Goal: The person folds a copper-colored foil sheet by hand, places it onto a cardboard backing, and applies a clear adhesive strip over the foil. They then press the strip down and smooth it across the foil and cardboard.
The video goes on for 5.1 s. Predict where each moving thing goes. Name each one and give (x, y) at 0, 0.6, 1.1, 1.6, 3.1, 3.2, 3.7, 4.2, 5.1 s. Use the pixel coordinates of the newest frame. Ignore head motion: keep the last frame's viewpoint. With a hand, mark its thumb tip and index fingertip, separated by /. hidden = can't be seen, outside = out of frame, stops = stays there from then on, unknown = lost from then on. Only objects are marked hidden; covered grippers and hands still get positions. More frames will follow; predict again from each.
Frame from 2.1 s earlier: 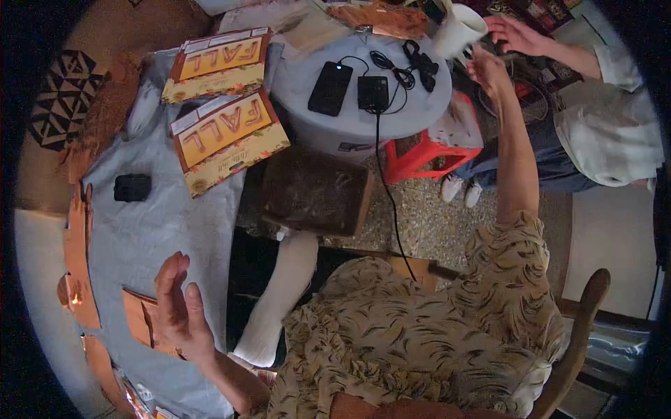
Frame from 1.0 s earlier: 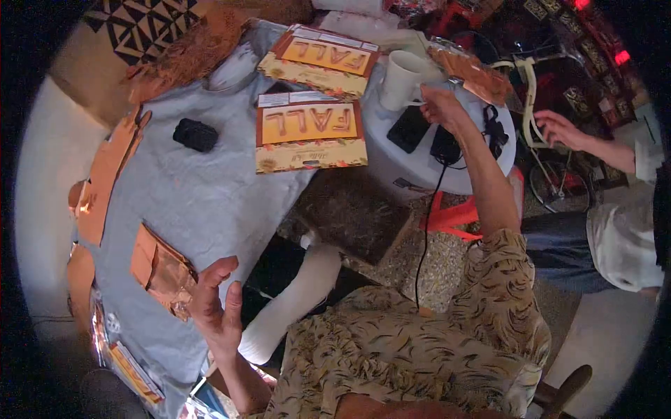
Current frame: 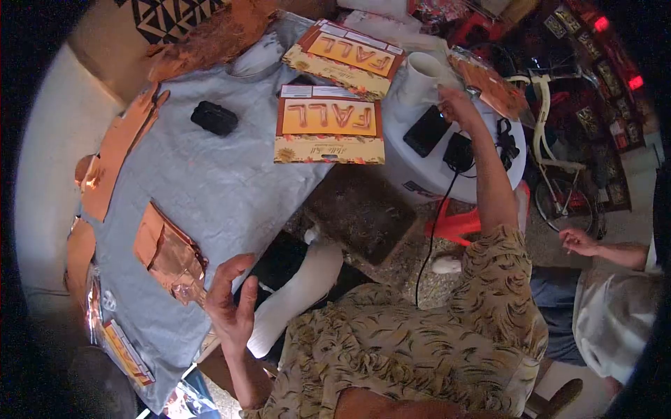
left hand: (252, 279)/(248, 263) (223, 316)/(218, 307) (151, 335)/(146, 328) (148, 248)/(133, 223) (160, 301)/(154, 286) (160, 298)/(156, 283) (168, 291)/(158, 279) (171, 292)/(160, 279) (164, 286)/(156, 278)
right hand: (439, 86)/(438, 97) (398, 109)/(399, 107) (162, 236)/(147, 235) (163, 207)/(144, 209) (179, 229)/(169, 239) (180, 227)/(169, 237) (184, 220)/(171, 232) (185, 229)/(170, 233) (188, 227)/(173, 231)

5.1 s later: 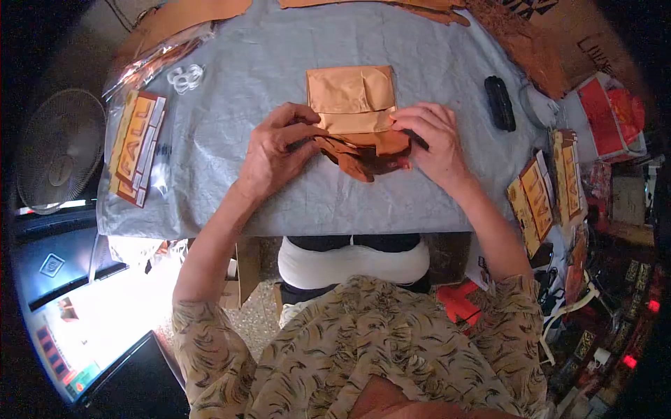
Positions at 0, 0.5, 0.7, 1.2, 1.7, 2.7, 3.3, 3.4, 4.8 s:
folded copper foil sheet: (354, 120) (351, 104) stops
left hand: (316, 149)/(321, 132) (325, 138)/(320, 125) (329, 137)/(322, 124) (328, 132)/(318, 126) (326, 133)/(314, 130) (345, 134)/(341, 88) (329, 104)/(320, 72) (340, 98)/(332, 69) (339, 92)/(324, 86)
right hand: (408, 139)/(399, 126) (396, 128)/(404, 125) (394, 126)/(401, 120) (391, 132)/(403, 129) (372, 146)/(387, 96) (359, 142)/(369, 91) (365, 136)/(379, 87) (366, 135)/(379, 87) (366, 134)/(373, 86)

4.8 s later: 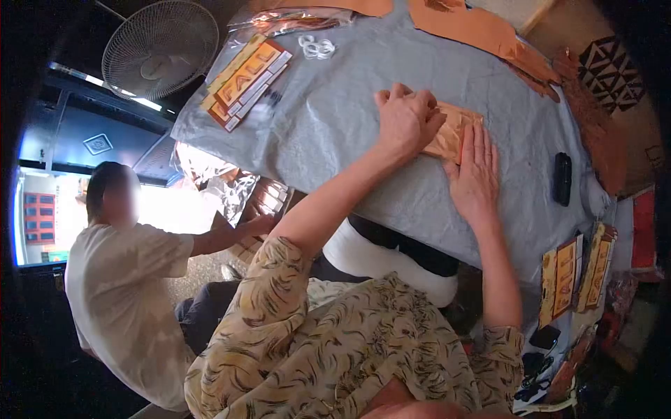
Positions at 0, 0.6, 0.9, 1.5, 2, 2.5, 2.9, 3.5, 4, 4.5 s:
left hand: (443, 117)/(433, 107) (439, 115)/(428, 103) (394, 93)/(390, 80) (413, 135)/(403, 116) (413, 103)/(411, 85) (407, 84)/(412, 70) (436, 146)/(444, 112) (436, 146)/(443, 113) (424, 150)/(443, 126) (431, 147)/(454, 118)
right hand: (451, 160)/(471, 123) (432, 157)/(452, 116) (429, 156)/(451, 116) (432, 157)/(451, 117) (431, 155)/(451, 117) (431, 155)/(451, 118) (432, 157)/(453, 120) (452, 164)/(466, 131) (439, 169)/(449, 143) (449, 159)/(452, 157)

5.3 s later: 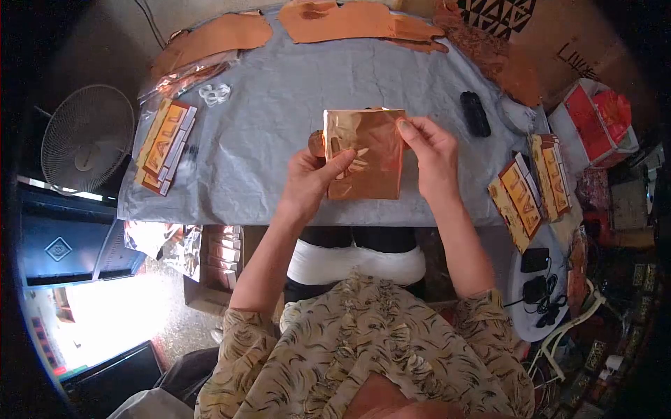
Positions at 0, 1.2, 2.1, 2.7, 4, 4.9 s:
folded copper foil sheet: (364, 153) (393, 159) (384, 161) (443, 177) (560, 274) (467, 166)
plain cardboard backing sheet: hidden hidden hidden hidden (532, 168) (345, 127)
left hand: (349, 154)/(351, 149) (353, 156)/(376, 133) (342, 145)/(357, 160) (428, 176)/(431, 169) (537, 177)/(544, 178) (302, 132)/(297, 133)
right hand: (400, 124)/(393, 126) (421, 165)/(395, 160) (410, 165)/(401, 163) (462, 192)/(456, 194) (568, 277)/(569, 257) (476, 181)/(468, 163)

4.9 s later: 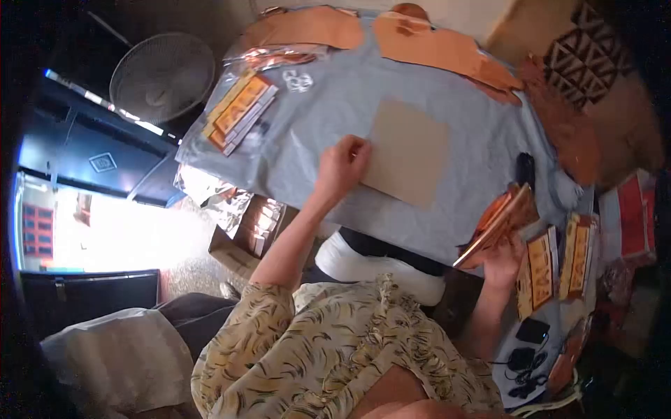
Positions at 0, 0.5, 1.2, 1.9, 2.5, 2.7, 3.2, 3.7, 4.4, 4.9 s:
folded copper foil sheet: (499, 225) (458, 183) (460, 178) (468, 192) (409, 169) stops
small white ribbon coil: (304, 84) (298, 81) (315, 104) (397, 143) hidden hidden hidden hidden hidden hidden
left hand: (367, 146)/(362, 144) (303, 94)/(301, 91) (306, 118)/(302, 100) (395, 147)/(387, 139) (370, 189)/(361, 161) (359, 174)/(358, 147) (407, 180)/(417, 145) (398, 182)/(396, 133) (423, 180)/(438, 142) (425, 181)/(438, 142)
right hand: (502, 242)/(502, 222) (466, 197)/(463, 182) (470, 191)/(465, 173) (476, 207)/(472, 189) (431, 172)/(426, 176) (427, 169)/(425, 172) (435, 158)/(443, 145) (421, 176)/(426, 140) (421, 187)/(429, 146) (511, 160)/(510, 152)

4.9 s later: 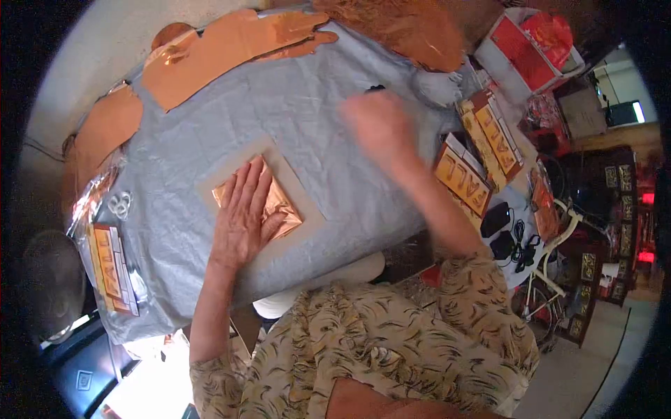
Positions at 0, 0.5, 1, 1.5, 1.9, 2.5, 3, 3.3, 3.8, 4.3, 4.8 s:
clear plastic strip: hidden hidden hidden (267, 129) (247, 150) (246, 148) (243, 147) (245, 148) (241, 148) (243, 151) (256, 139)
right hand: (354, 119)/(347, 110) (427, 81)/(426, 77) (429, 84)/(426, 75) (273, 116)/(270, 115) (251, 134)/(248, 136) (247, 131)/(245, 134) (246, 132)/(242, 135) (246, 133)/(244, 136) (240, 130)/(239, 134) (241, 136)/(239, 139) (258, 123)/(258, 128)

